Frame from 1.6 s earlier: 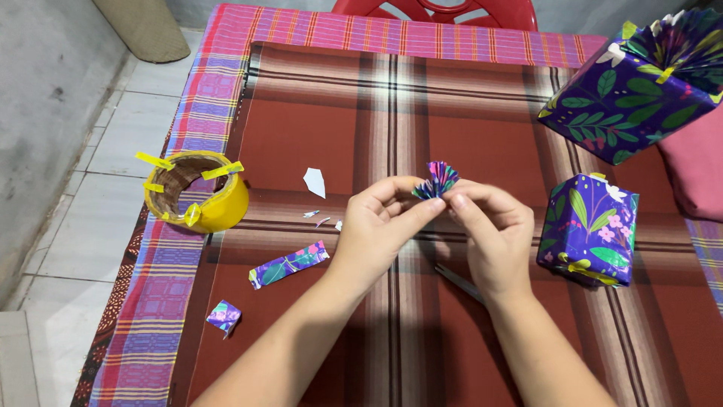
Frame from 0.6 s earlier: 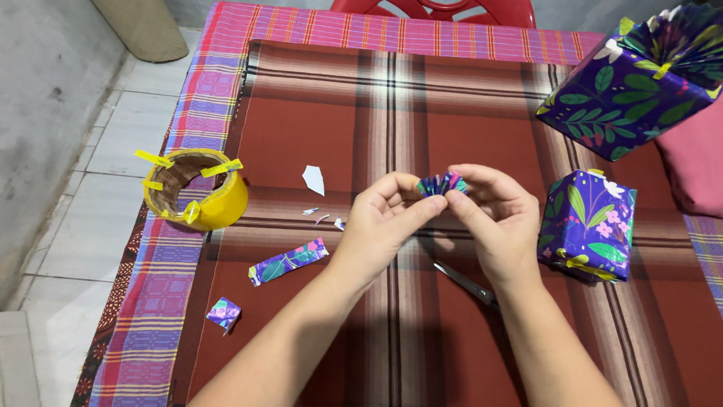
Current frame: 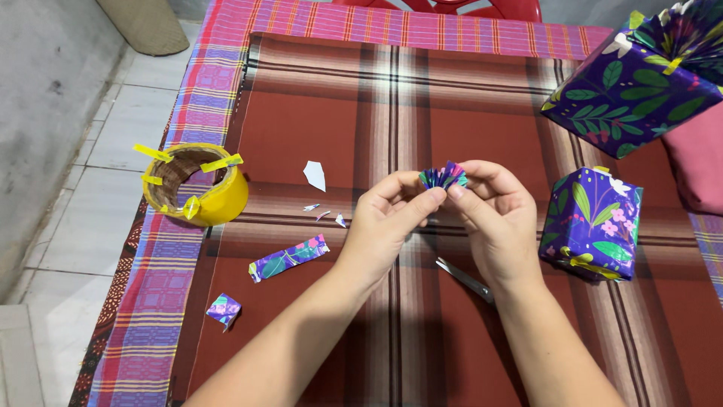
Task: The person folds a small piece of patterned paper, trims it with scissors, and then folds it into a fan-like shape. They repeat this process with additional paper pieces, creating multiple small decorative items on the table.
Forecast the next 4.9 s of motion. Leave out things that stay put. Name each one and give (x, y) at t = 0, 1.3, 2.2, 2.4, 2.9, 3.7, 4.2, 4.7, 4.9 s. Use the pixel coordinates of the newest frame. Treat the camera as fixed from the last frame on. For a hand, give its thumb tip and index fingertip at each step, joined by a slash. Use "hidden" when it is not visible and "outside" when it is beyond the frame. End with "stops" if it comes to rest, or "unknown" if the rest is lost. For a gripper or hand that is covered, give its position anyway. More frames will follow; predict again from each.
pleated patterned paper fan: (442, 177) (444, 186) (450, 190) (448, 191) (440, 188) (436, 180) (443, 186) stops
left hand: (435, 195)/(437, 184) (435, 204)/(432, 198) (433, 198)/(433, 193) (432, 197)/(433, 192) (427, 198)/(425, 190) (424, 191)/(417, 184) (434, 198)/(427, 190) (429, 192)/(434, 189) (425, 188)/(436, 186)
right hand: (458, 191)/(459, 170) (445, 204)/(435, 193) (448, 208)/(454, 196) (445, 211)/(454, 199) (452, 207)/(459, 181) (452, 192)/(460, 167) (449, 192)/(448, 184) (461, 185)/(460, 181) (454, 187)/(454, 184)

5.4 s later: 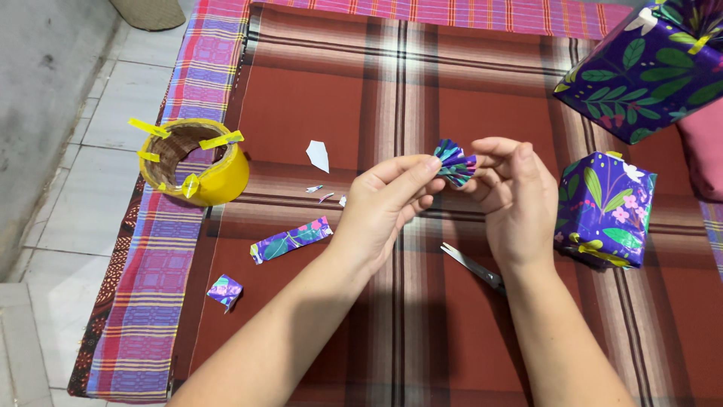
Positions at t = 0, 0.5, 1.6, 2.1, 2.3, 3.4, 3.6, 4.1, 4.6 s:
pleated patterned paper fan: (454, 164) (436, 159) (452, 165) (436, 154) (442, 155) (434, 144) stops
pointed V-shaped patterned paper piece: hidden hidden (474, 147) (460, 139) (463, 140) (463, 155) (465, 155) (462, 157) (456, 159)
left hand: (427, 165)/(437, 162) (413, 159)/(416, 157) (433, 168)/(429, 167) (417, 160)/(414, 160) (423, 166)/(420, 162) (419, 162)/(426, 154) stops
right hand: (521, 150)/(481, 147) (425, 190)/(437, 164) (473, 162)/(465, 155) (463, 172)/(457, 151) (452, 175)/(453, 152) (459, 166)/(462, 155) (458, 165)/(459, 157) (454, 166)/(452, 162) (446, 171)/(448, 153)

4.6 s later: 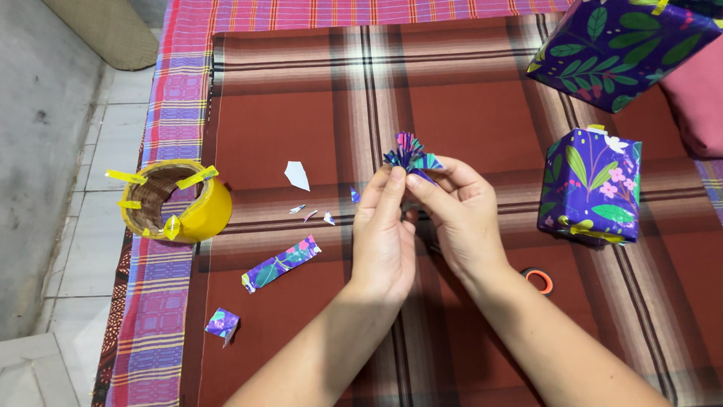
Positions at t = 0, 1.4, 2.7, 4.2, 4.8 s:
pleated patterned paper fan: (402, 154) (409, 156) (417, 175) (415, 185) (402, 175)
pointed V-shaped patterned paper piece: (426, 166) (438, 155) (436, 159) (419, 167) (414, 159)
left hand: (393, 174)/(399, 167) (410, 183)/(410, 173) (394, 164)/(406, 165) (381, 167)/(398, 172) (408, 184)/(406, 157)
right hand: (417, 179)/(418, 161) (431, 176)/(428, 157) (440, 179)/(426, 169) (440, 188)/(412, 179) (431, 179)/(412, 173)

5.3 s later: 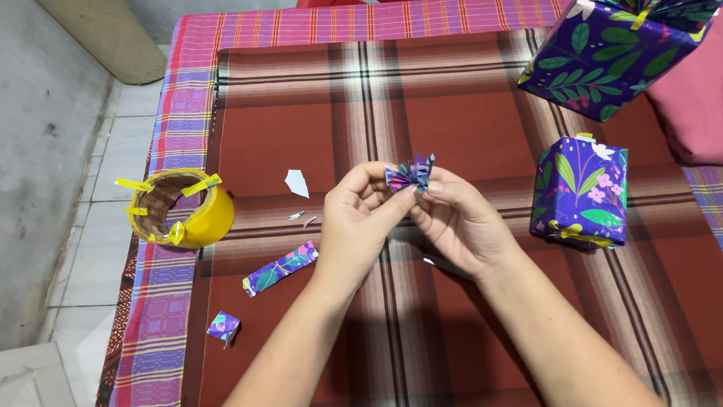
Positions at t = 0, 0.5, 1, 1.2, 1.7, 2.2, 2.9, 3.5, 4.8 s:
pleated patterned paper fan: (407, 177) (407, 179) (405, 166) (412, 163) (396, 170) (394, 168) (405, 173) (396, 169) (403, 165)
pointed V-shaped patterned paper piece: (425, 164) (423, 161) (388, 186) (392, 182) hidden hidden hidden hidden hidden
right hand: (433, 181)/(413, 173) (438, 175)/(422, 170) (425, 186)/(410, 166) (424, 184)/(408, 164) (418, 194)/(414, 176) (417, 185)/(413, 166) (422, 186)/(416, 177) (415, 194)/(412, 172) (421, 185)/(417, 170)

